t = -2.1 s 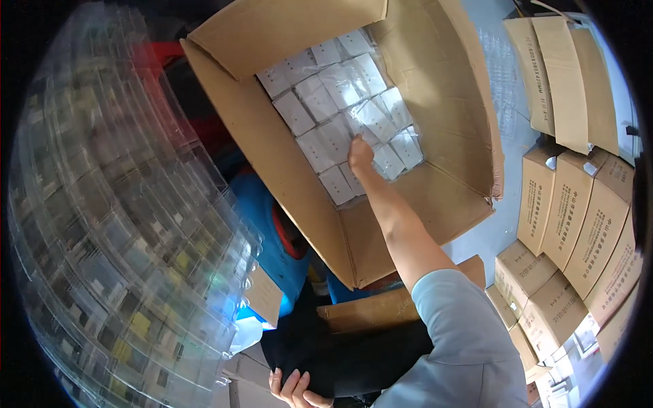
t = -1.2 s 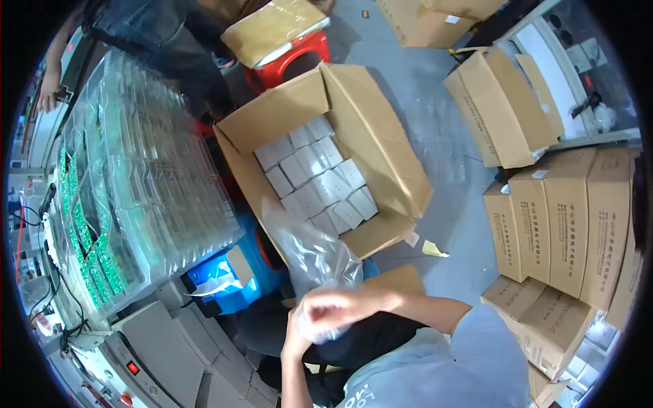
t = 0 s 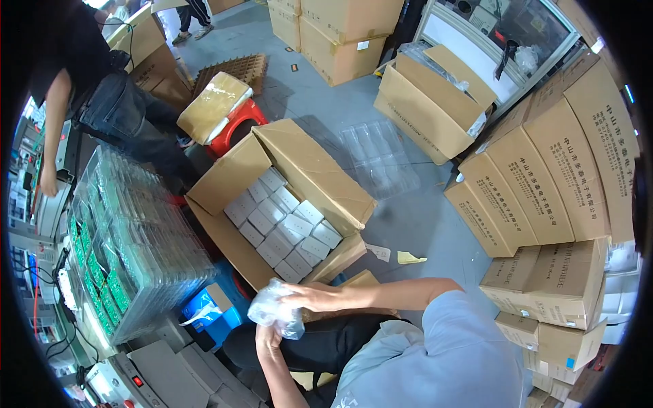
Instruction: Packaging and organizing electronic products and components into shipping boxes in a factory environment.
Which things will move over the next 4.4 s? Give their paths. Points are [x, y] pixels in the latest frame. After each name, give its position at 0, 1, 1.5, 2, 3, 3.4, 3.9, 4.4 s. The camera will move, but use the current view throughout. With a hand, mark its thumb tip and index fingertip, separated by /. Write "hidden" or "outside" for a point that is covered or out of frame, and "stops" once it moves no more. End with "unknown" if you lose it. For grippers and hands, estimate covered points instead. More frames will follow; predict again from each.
small stack of white plastic covers: hidden hidden [300, 226] [295, 230] [273, 249] [281, 244] [270, 255] [272, 256]
left hand: [269, 306]/[272, 297] [246, 346]/[247, 342] [245, 360]/[248, 359] [243, 358]/[246, 356] [244, 361]/[248, 357] [245, 362]/[249, 359] stops
right hand: [290, 308]/[275, 289] [316, 236]/[315, 232] [304, 236]/[311, 222] [295, 244]/[309, 230] [282, 255]/[286, 243] [282, 259]/[286, 250] [275, 263]/[280, 254] [307, 226]/[312, 219]

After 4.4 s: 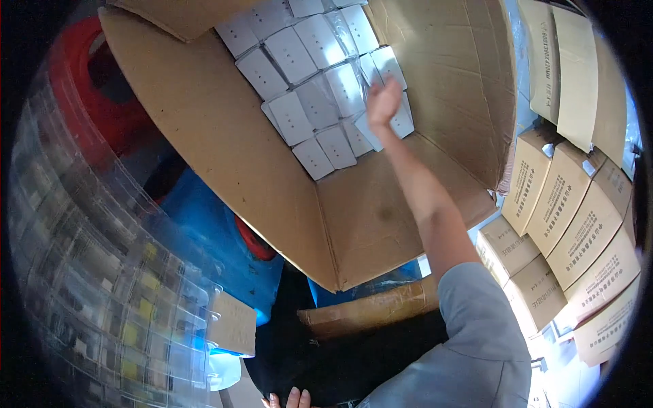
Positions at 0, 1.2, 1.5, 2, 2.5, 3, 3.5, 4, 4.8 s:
right hand: [367, 85]/[379, 78] [346, 116]/[375, 82] [286, 151]/[300, 110] [388, 114]/[401, 97] [374, 133]/[389, 120] [394, 119]/[407, 112] [393, 118]/[409, 99] [399, 113]/[406, 100] [403, 117]/[395, 105]

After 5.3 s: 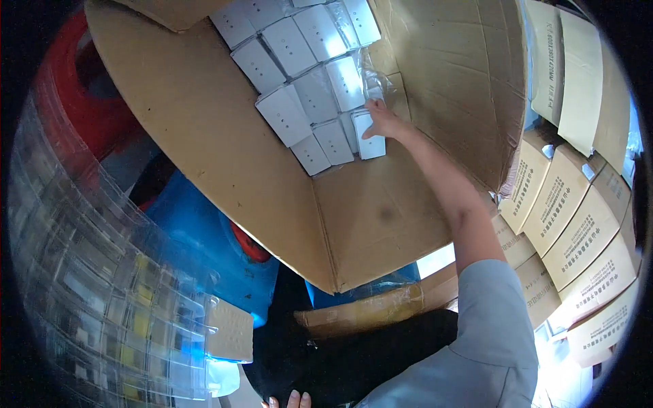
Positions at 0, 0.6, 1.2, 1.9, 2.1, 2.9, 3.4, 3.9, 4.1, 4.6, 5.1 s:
stack of white plastic covers: [369, 136] [359, 137] [323, 150] [323, 153] [327, 166] [306, 164] [333, 173] [341, 373] [340, 391] [339, 401] [339, 395]
left hand: outside/[305, 392] outside/[303, 392] outside/[303, 392] outside/[302, 391] outside/[303, 392] outside/[301, 392] [309, 403]/[298, 387] [367, 387]/[322, 346] [314, 404]/[299, 354] [317, 386]/[294, 336] [306, 355]/[307, 314]
right hand: [369, 140]/[364, 110] [352, 146]/[371, 121] [316, 159]/[341, 137] [321, 165]/[343, 141] [324, 172]/[333, 145] [299, 176]/[321, 143] [325, 175]/[328, 150] [368, 394]/[358, 333] outside/[352, 368] [268, 121]/[292, 102] [267, 125]/[297, 97]

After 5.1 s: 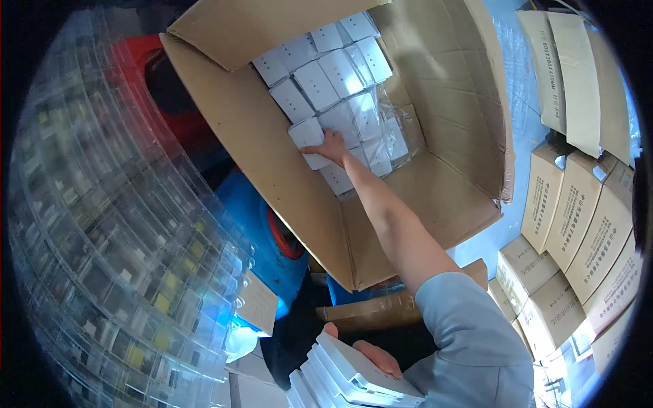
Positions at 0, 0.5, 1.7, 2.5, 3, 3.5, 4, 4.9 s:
stack of white plastic covers: [347, 379] [361, 370] outside outside outside outside outside outside
small stack of white plastic covers: [310, 142] [344, 156] [285, 328] hidden hidden hidden hidden hidden
left hand: [321, 336]/[326, 304] [323, 337]/[342, 309] [269, 385]/[268, 350] [255, 365]/[257, 321] [250, 355]/[252, 316] [245, 352]/[246, 316] [235, 349]/[236, 312] [239, 314]/[236, 286]
right hand: [300, 152]/[326, 128] [333, 162]/[332, 155] [296, 339]/[280, 296] [269, 317]/[261, 288] [251, 301]/[252, 286] [302, 281]/[300, 259] [281, 278]/[269, 264] [252, 351]/[238, 320]

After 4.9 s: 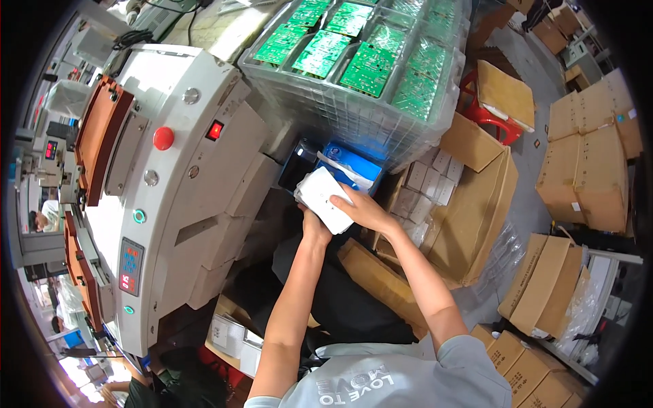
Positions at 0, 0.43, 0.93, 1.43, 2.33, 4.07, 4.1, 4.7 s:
stack of white plastic covers: [326, 199] [314, 195] [297, 197] [297, 197] [328, 189] [303, 207] stops
left hand: [303, 194]/[324, 184] [314, 188]/[327, 180] [283, 208]/[294, 202] [345, 208]/[309, 180] [332, 185]/[294, 181] [310, 192]/[309, 184] [310, 192]/[309, 184] [309, 196]/[312, 189]
right hand: [333, 198]/[333, 185] [330, 189]/[329, 175] [376, 200]/[372, 194] [390, 237]/[393, 223] [365, 183]/[372, 164] [330, 220]/[333, 188] [332, 211]/[336, 183] [316, 199]/[322, 184]

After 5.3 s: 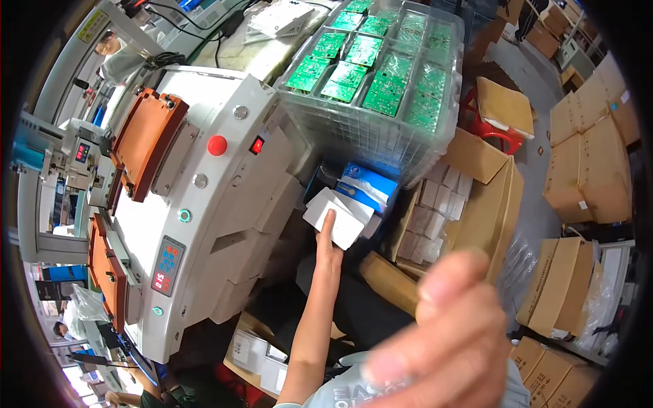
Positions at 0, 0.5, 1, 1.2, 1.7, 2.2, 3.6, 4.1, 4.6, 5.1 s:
stack of white plastic covers: [336, 217] [332, 222] [334, 217] [330, 221] [321, 225] [326, 230] [332, 219] stops
blue tissue pack: [366, 188] [366, 188] [366, 188] [366, 188] [366, 188] [366, 188] [358, 190] [362, 190] [418, 159] [224, 36]
left hand: [327, 216]/[321, 213] [325, 215]/[325, 211] [329, 212]/[328, 209] [326, 215]/[325, 213] [330, 225]/[334, 221] [320, 229]/[324, 222] [331, 211]/[337, 210] [326, 214]/[326, 211] [327, 216]/[327, 215] [328, 222]/[328, 222]
right hand: outside/[354, 399] outside [402, 271]/[404, 252] [409, 313]/[409, 288] [410, 302]/[406, 286] [415, 263]/[413, 264] [377, 186]/[386, 182] [379, 190]/[388, 186] [467, 158]/[444, 155] [240, 27]/[238, 41]

